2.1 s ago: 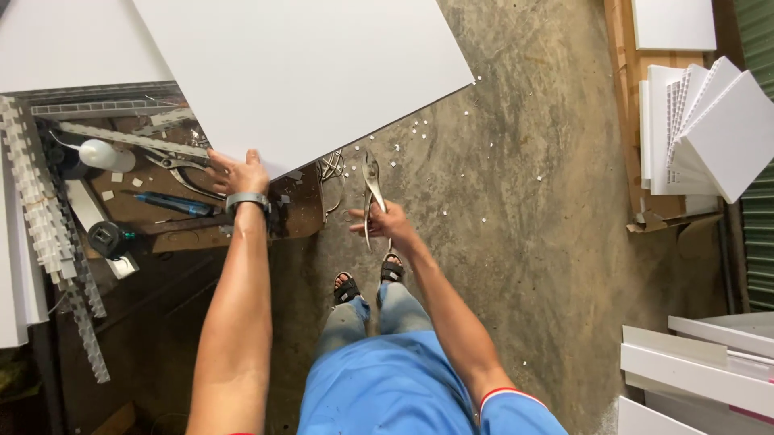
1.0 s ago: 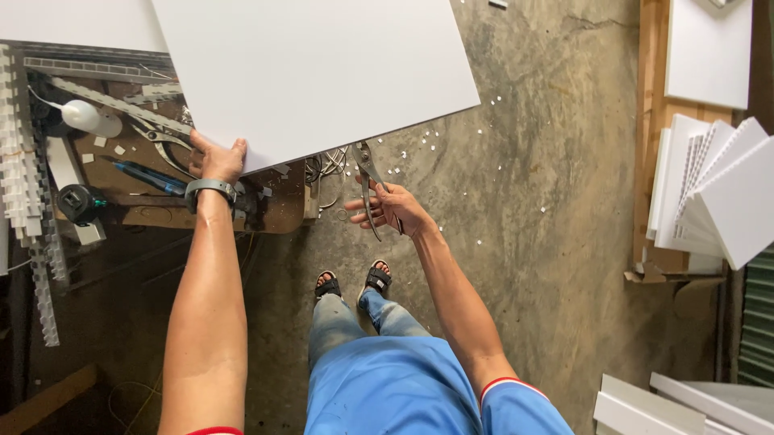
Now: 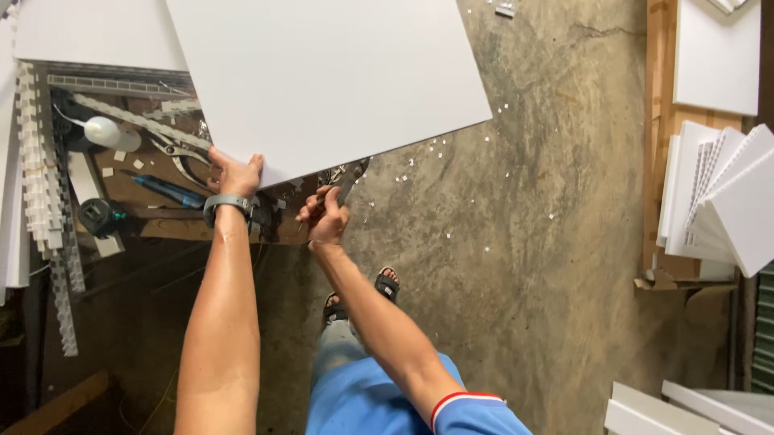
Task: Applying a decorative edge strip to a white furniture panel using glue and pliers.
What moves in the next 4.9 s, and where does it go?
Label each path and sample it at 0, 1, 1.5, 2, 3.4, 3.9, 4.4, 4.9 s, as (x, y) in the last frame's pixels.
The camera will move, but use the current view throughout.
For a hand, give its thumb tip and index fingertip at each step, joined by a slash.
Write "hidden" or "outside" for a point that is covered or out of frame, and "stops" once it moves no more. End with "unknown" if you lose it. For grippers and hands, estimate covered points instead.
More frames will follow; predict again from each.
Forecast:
silver slip-joint pliers: (342, 188) (363, 199) (366, 193) (384, 182) (358, 198) (349, 202) (354, 201) (364, 189)
large white furniture panel: (327, 73) (333, 84) (335, 88) (335, 78) (345, 75) (343, 78) stops
left hand: (260, 157)/(205, 147) (269, 153)/(211, 141) (268, 155)/(212, 142) (266, 154)/(210, 142) (293, 170)/(282, 134) (301, 182)/(284, 132) stops
right hand: (338, 186)/(320, 192) (367, 208)/(352, 200) (371, 197)/(351, 203) (389, 188)/(390, 203) (360, 204)/(347, 201) (354, 209)/(338, 202) (359, 209)/(343, 201) (366, 197)/(355, 211)

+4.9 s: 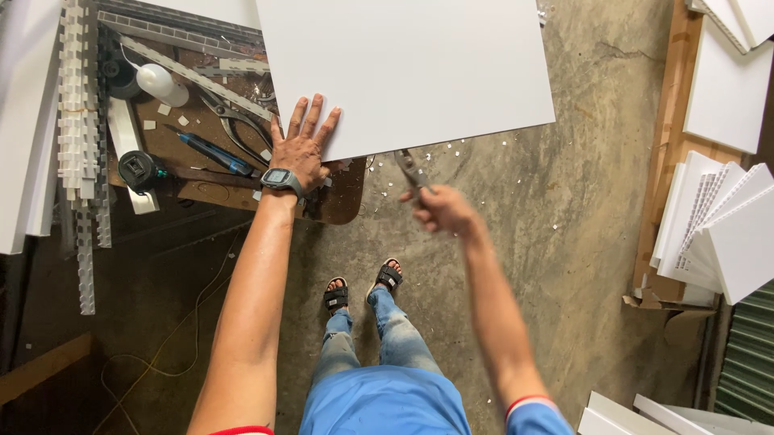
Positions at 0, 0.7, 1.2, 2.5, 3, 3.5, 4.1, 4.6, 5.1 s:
silver slip-joint pliers: (415, 181) (370, 183) (373, 193) (417, 173) (350, 183) (362, 197) (375, 189) (411, 176) (342, 186)
left hand: (344, 169)/(339, 110) (350, 154)/(342, 107) (347, 149)/(339, 104) (344, 142)/(340, 103) stops
right hand: (416, 190)/(402, 202) (360, 183)/(342, 184) (374, 205)/(359, 193) (420, 182)/(422, 195) (336, 185)/(324, 202) (360, 211)/(344, 205) (378, 196)/(359, 196) (413, 180)/(415, 198) (334, 183)/(318, 189)

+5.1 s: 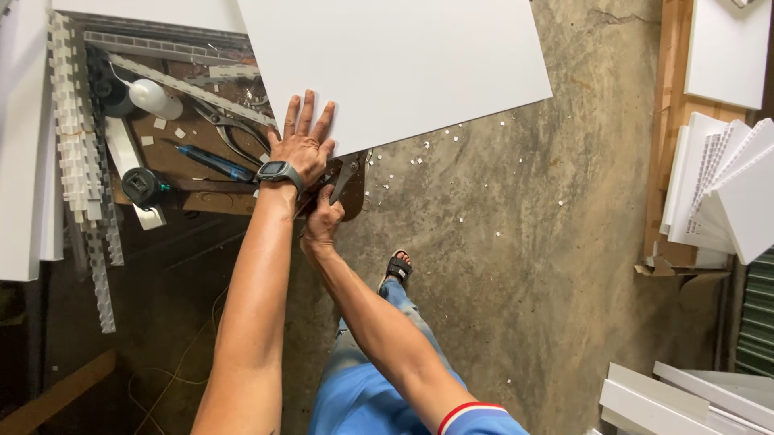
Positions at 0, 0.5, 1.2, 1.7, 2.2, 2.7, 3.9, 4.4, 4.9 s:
silver slip-joint pliers: (339, 186) (354, 219) (364, 192) (377, 180) (322, 205) (346, 203) (348, 244) (333, 215) (335, 209)
large white furniture panel: (395, 63) (398, 69) (402, 73) (401, 71) (406, 75) (409, 78) (413, 81) (409, 66) (412, 63)
left hand: (334, 141)/(333, 103) (337, 139)/(334, 102) (338, 141)/(335, 103) (337, 139)/(335, 102) (341, 138)/(339, 101) (337, 143)/(344, 103) (339, 144)/(343, 101) (340, 141)/(343, 99) (343, 139)/(272, 91)
right hand: (330, 183)/(314, 192) (354, 226)/(337, 229) (368, 197)/(349, 199) (381, 189)/(382, 206) (298, 222)/(288, 233) (346, 212)/(332, 218) (347, 251)/(332, 256) (332, 224)/(317, 225) (336, 219)/(321, 217)

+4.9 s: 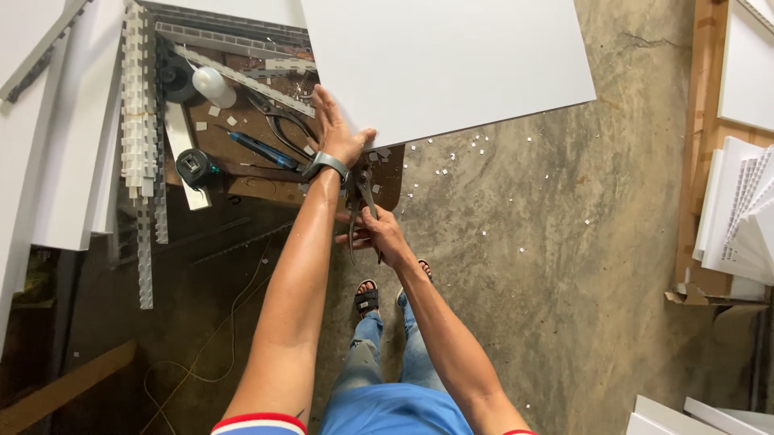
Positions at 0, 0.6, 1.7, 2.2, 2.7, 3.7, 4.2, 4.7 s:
silver slip-joint pliers: (365, 197) (382, 187) (359, 201) (358, 198) (377, 188) (470, 97) (425, 44) (426, 51)
large white furniture panel: (447, 60) (449, 69) (451, 77) (449, 74) (452, 74) (450, 39) (432, 11) outside
left hand: (376, 131)/(314, 82) (374, 133)/(313, 86) (365, 132)/(315, 82) (364, 134)/(314, 82) (365, 138)/(315, 84) (358, 122)/(337, 134) (342, 135)/(351, 148) (335, 150)/(342, 159)
right hand: (366, 206)/(351, 205) (383, 194)/(374, 210) (364, 214)/(350, 215) (361, 202)/(346, 208) (377, 197)/(374, 212) (461, 127)/(481, 103) (416, 71)/(445, 40) (424, 80)/(445, 48)

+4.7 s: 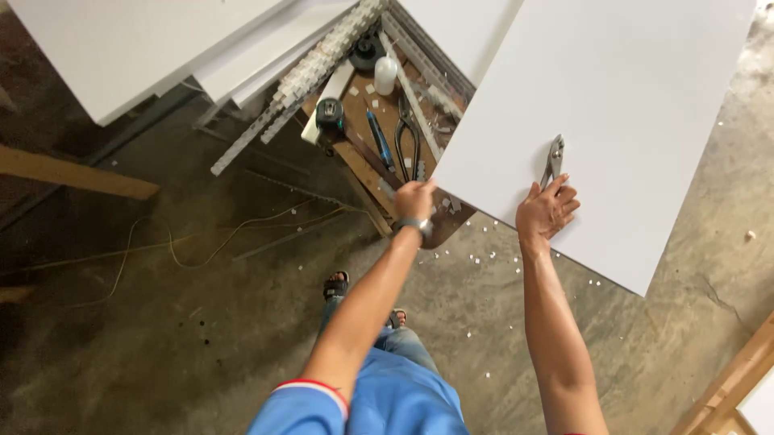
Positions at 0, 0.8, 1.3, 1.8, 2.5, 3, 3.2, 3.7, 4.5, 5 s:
silver slip-joint pliers: (553, 169) (544, 176) (536, 184) (544, 193) stops
large white furniture panel: (599, 127) (610, 119) (605, 146) (555, 155) (555, 155) (555, 155) (555, 155) (555, 155) (547, 168) (549, 198)
notched grey edge strip: hidden outside outside (667, 418) outside outside outside (704, 421) (718, 427) (684, 395)
left hand: (429, 182)/(428, 191) (300, 27)/(294, 10) (258, 84)/(246, 80) (308, 223)/(303, 217) (362, 227)/(362, 222) (369, 221)/(361, 217) (371, 222)/(362, 217) (372, 212)/(368, 208) (408, 218)/(413, 193) (466, 255)/(484, 228)
right hand: (533, 186)/(567, 177) (534, 204)/(555, 191) (519, 204)/(556, 197) (562, 285)/(556, 271) (574, 293)/(599, 310) (580, 301)/(611, 326) (581, 300)/(612, 324) (584, 295)/(618, 317) (587, 296)/(620, 313) (590, 303)/(623, 321)

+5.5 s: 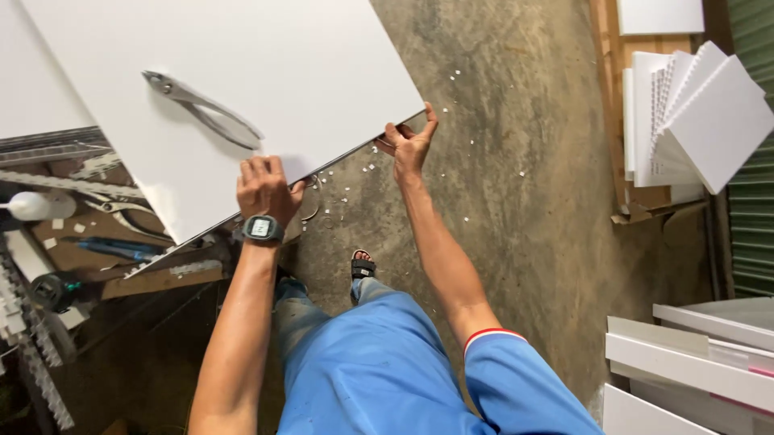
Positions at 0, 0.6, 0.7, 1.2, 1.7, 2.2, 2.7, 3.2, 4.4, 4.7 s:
large white furniture panel: (224, 91) (224, 83) (224, 84) (238, 105) (244, 107) (263, 99) (270, 101) (275, 96) (230, 40) (227, 44)
small white glue bottle: (39, 205) (39, 205) (39, 205) (39, 205) (39, 205) (39, 205) (39, 205) (39, 205) (39, 205) (30, 187)
left hand: (303, 185)/(267, 161) (299, 186)/(269, 163) (300, 186)/(270, 164) (309, 178)/(271, 164) (297, 186)/(260, 167) (237, 216)/(189, 199) (239, 214)/(190, 195) (233, 218)/(193, 196) (71, 204)/(12, 203) (80, 178)/(40, 172)
right hand: (388, 123)/(424, 105) (404, 119)/(422, 107) (398, 120)/(423, 105) (337, 165)/(347, 128) (334, 156)/(348, 126) (344, 154)/(358, 122) (310, 172)/(335, 129) (318, 170)/(337, 128) (335, 163)/(334, 120) (339, 179)/(338, 128)

